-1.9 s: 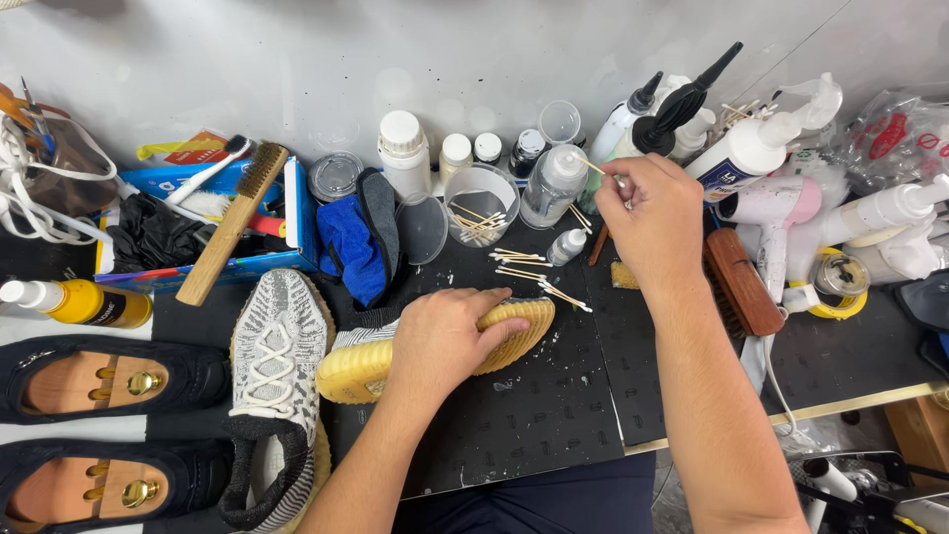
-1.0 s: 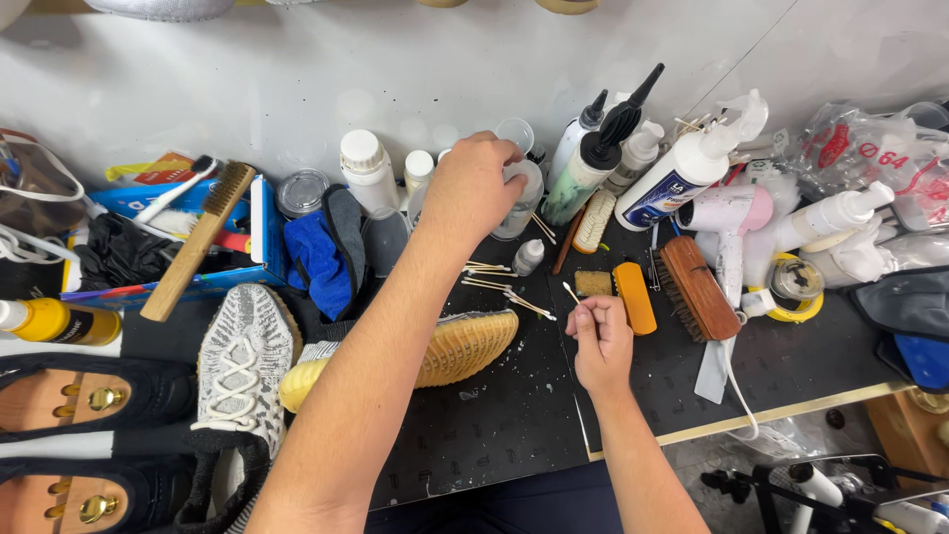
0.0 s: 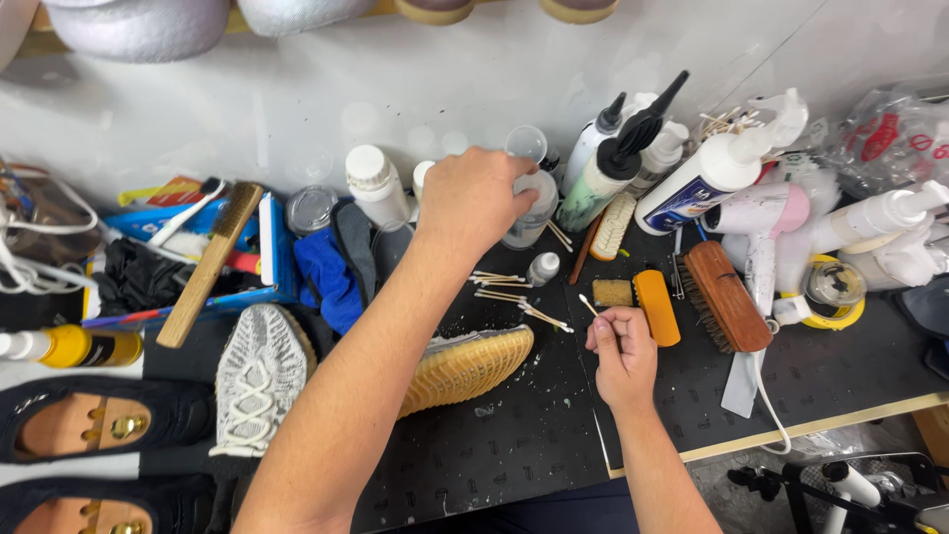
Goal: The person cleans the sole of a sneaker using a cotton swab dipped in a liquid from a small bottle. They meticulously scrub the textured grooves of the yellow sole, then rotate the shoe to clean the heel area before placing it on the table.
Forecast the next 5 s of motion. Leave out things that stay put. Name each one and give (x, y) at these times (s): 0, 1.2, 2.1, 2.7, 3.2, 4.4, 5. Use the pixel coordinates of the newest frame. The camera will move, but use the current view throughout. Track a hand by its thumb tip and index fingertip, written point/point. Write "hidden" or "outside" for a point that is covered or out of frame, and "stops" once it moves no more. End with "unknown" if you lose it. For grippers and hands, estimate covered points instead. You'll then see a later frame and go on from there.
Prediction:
grey patterned sneaker with yellow sole: (423, 375) (423, 375) (423, 375) (404, 378) (418, 442) (397, 468) (391, 466)
wooden cotton swab: (593, 310) (592, 308) (593, 309) (600, 310) (569, 203) (498, 344) (487, 365)
left hand: (533, 198)/(530, 172) (535, 195)/(531, 168) (534, 193)/(530, 164) (475, 370)/(448, 324) (453, 418)/(422, 357) (453, 381)/(424, 366) (432, 412)/(437, 357)
right hand: (599, 321)/(599, 321) (599, 319)/(600, 319) (601, 318)/(601, 318) (604, 318)/(604, 310) (563, 206)/(569, 201) (501, 347)/(497, 343) (488, 368)/(482, 363)

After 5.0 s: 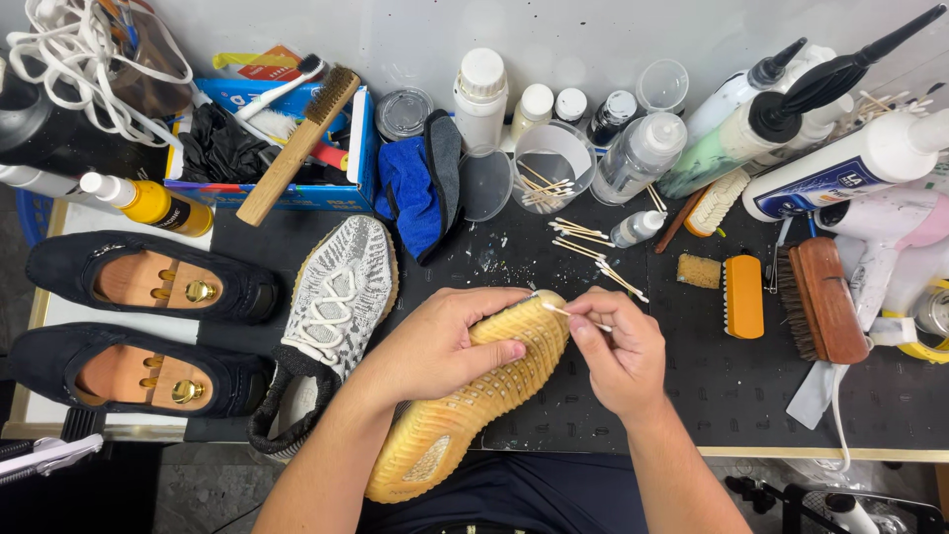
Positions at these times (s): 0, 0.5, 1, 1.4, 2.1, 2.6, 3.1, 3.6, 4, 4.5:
grey patterned sneaker with yellow sole: (463, 392) (459, 389) (459, 389) (460, 389) (460, 391) (468, 392) (474, 391) (481, 383) stops
grey patterned sneaker with yellow sole: (328, 332) (328, 332) (328, 332) (328, 332) (328, 332) (328, 332) (305, 329) (309, 322) (270, 128) (271, 106)
left hand: (524, 350)/(532, 296) (521, 345)/(533, 292) (519, 344)/(531, 291) (524, 349)/(541, 297) (521, 350)/(540, 296) (544, 339)/(540, 308) (351, 366)/(278, 307) (294, 388)/(264, 309) (244, 167)/(243, 95) (230, 120)/(236, 46)

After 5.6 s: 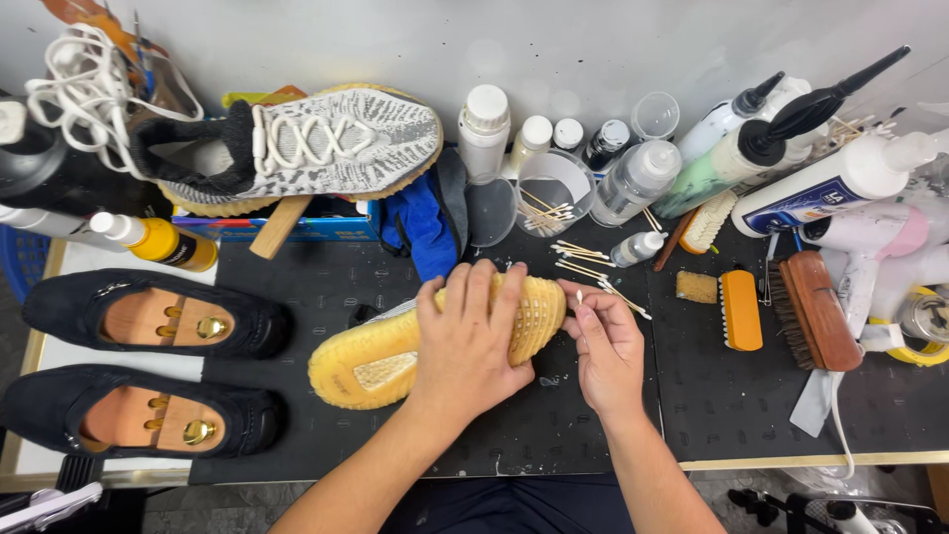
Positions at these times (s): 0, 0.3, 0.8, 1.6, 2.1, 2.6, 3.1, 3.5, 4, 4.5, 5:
wooden cotton swab: (580, 301) (565, 306) (564, 318) (562, 325) (565, 332) (599, 310) (696, 165) (625, 289) (569, 329) stops
left hand: (525, 362)/(520, 268) (523, 362)/(519, 270) (547, 351)/(541, 292) stops
right hand: (587, 309)/(581, 306) (572, 316)/(567, 313) (568, 327)/(567, 324) (565, 331)/(563, 333) (567, 334)/(564, 338) (599, 314)/(600, 310) (688, 168)/(692, 168) (621, 285)/(618, 278) (565, 333)/(562, 332) stops

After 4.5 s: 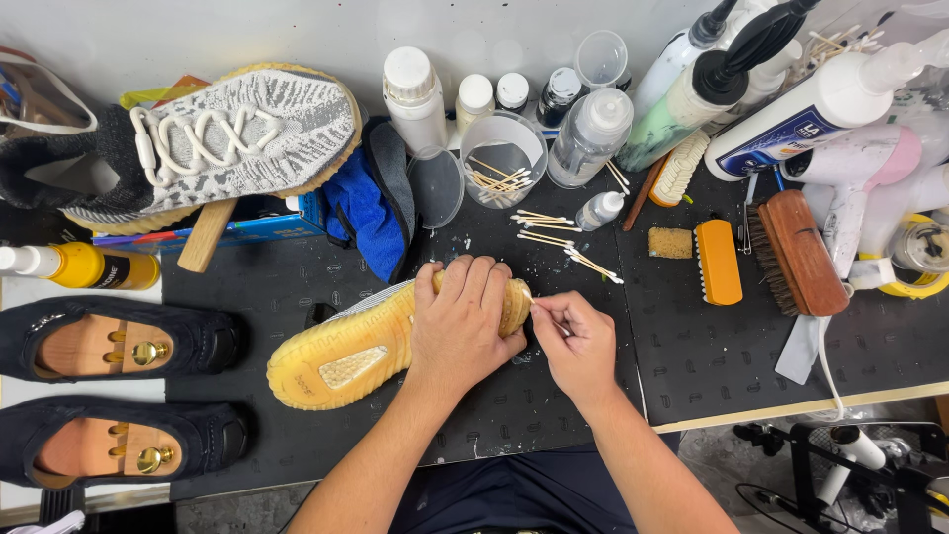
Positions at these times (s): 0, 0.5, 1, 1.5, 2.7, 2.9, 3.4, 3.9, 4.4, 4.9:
left hand: (521, 332)/(503, 270) (519, 333)/(504, 271) (519, 332)/(504, 271) (519, 331)/(504, 270) (517, 331)/(502, 265) (518, 329)/(501, 263) (518, 329)/(503, 264) (518, 329)/(503, 264) (461, 411)/(430, 356) (362, 446)/(323, 404)

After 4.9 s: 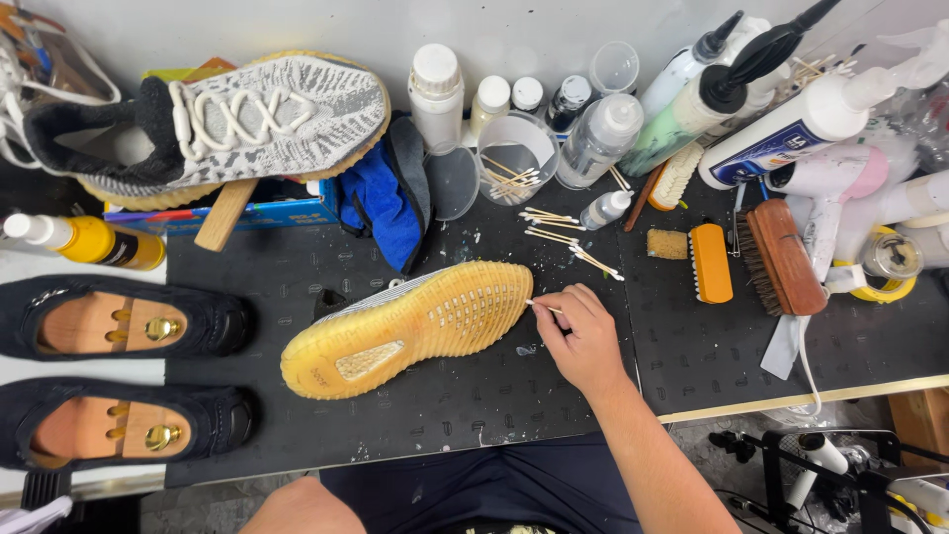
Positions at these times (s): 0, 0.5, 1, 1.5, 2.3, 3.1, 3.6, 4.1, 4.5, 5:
wooden cotton swab: (544, 306) (550, 304) (557, 301) (564, 300) (660, 120) (525, 282) (525, 287) (523, 279) (524, 287) (521, 288)
left hand: (387, 413)/(350, 371) (352, 437)/(315, 400) (353, 401)/(318, 368) (511, 298)/(488, 247) (496, 294)/(484, 263) (505, 300)/(495, 264) stops
right hand: (538, 309)/(539, 305) (543, 308)/(542, 303) (550, 304)/(548, 296) (556, 299)/(554, 290) (655, 121)/(660, 114) (527, 288)/(523, 280) (526, 290)/(521, 286) (526, 288)/(521, 284) (525, 294)/(522, 290) (523, 297)/(523, 290)

